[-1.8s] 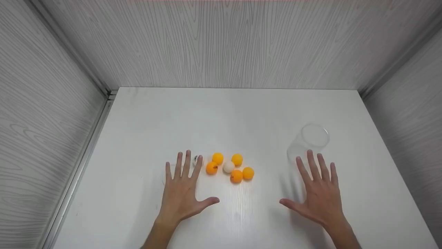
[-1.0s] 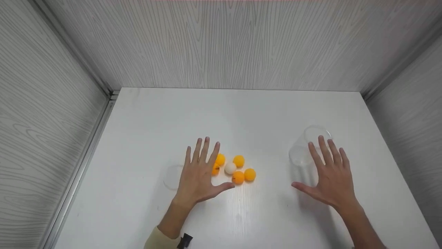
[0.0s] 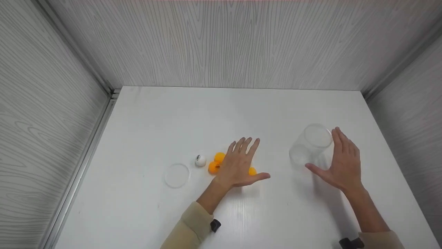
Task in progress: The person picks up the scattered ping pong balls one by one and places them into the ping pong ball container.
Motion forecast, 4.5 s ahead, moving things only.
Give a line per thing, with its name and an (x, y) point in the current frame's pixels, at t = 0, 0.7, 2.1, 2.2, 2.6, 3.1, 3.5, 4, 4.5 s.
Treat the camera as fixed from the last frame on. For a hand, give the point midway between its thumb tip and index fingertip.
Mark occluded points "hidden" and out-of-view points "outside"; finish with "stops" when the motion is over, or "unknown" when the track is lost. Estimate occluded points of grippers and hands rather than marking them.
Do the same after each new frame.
clear plastic container: (310, 145) (310, 145) (310, 145) (311, 144) (309, 144) (304, 144) (302, 144) (298, 145) (293, 145)
left hand: (261, 153) (280, 148) (301, 138) (302, 138) (302, 138) (298, 137) (295, 138) (290, 138) (286, 139)
right hand: (317, 143) (319, 142) (309, 144) (309, 144) (307, 146) (304, 146) (301, 146) (297, 147) (293, 147)

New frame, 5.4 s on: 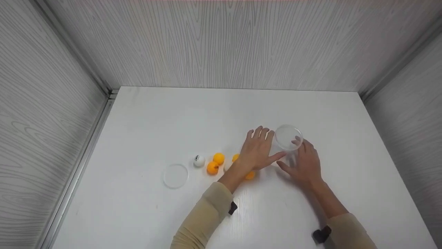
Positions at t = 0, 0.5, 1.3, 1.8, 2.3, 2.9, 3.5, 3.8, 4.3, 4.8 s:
clear plastic container: (283, 146) (278, 146) (272, 147) (269, 148) stops
left hand: (276, 139) (271, 139) (264, 140) (261, 141) (260, 141) (261, 142) (260, 142) (254, 141) (238, 144) (224, 148)
right hand: (282, 147) (277, 147) (271, 148) (268, 149) stops

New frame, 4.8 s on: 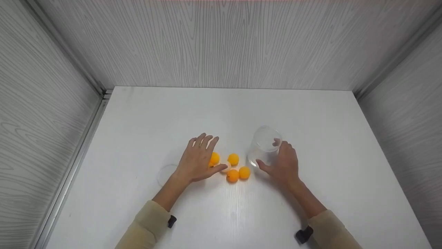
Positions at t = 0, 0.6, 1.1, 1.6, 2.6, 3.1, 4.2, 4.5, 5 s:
white ping pong ball with black logo: (194, 161) (194, 161) (194, 161) (194, 161) (195, 161) (195, 161) (198, 154) (206, 150) (217, 146)
left hand: (219, 148) (195, 155) (190, 156) (190, 155) (194, 156) (194, 156) (198, 150) (205, 148) (215, 144)

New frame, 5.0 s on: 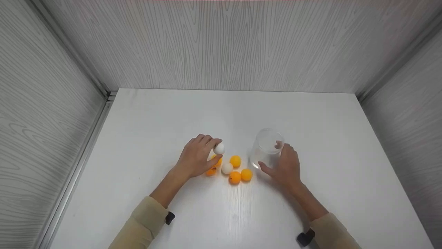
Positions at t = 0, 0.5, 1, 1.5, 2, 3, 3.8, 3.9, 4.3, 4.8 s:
white ping pong ball with black logo: (219, 148) (230, 145) (242, 142) (254, 138) (260, 135) (270, 136) (263, 152) stops
left hand: (218, 146) (229, 142) (241, 140) (253, 136) (260, 133) (271, 134) stops

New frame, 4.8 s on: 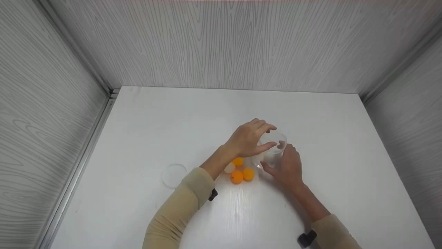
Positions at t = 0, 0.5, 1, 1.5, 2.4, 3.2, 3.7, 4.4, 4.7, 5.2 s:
left hand: (273, 133) (267, 133) (256, 134) (241, 137) (225, 148) (211, 158) (209, 161) (211, 164) stops

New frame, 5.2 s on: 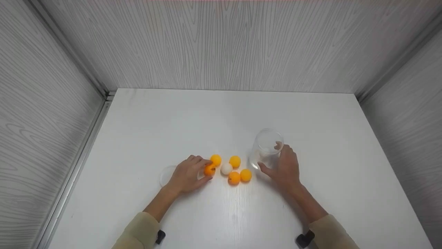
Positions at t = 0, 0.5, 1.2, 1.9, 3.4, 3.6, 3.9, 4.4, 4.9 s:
orange ping pong ball with black logo: (210, 169) (210, 170) (209, 170) (207, 169) (220, 161) (223, 158) (229, 154) (238, 149) (248, 144)
left hand: (209, 167) (208, 166) (208, 167) (206, 166) (219, 158) (222, 155) (227, 151) (236, 147) (246, 142)

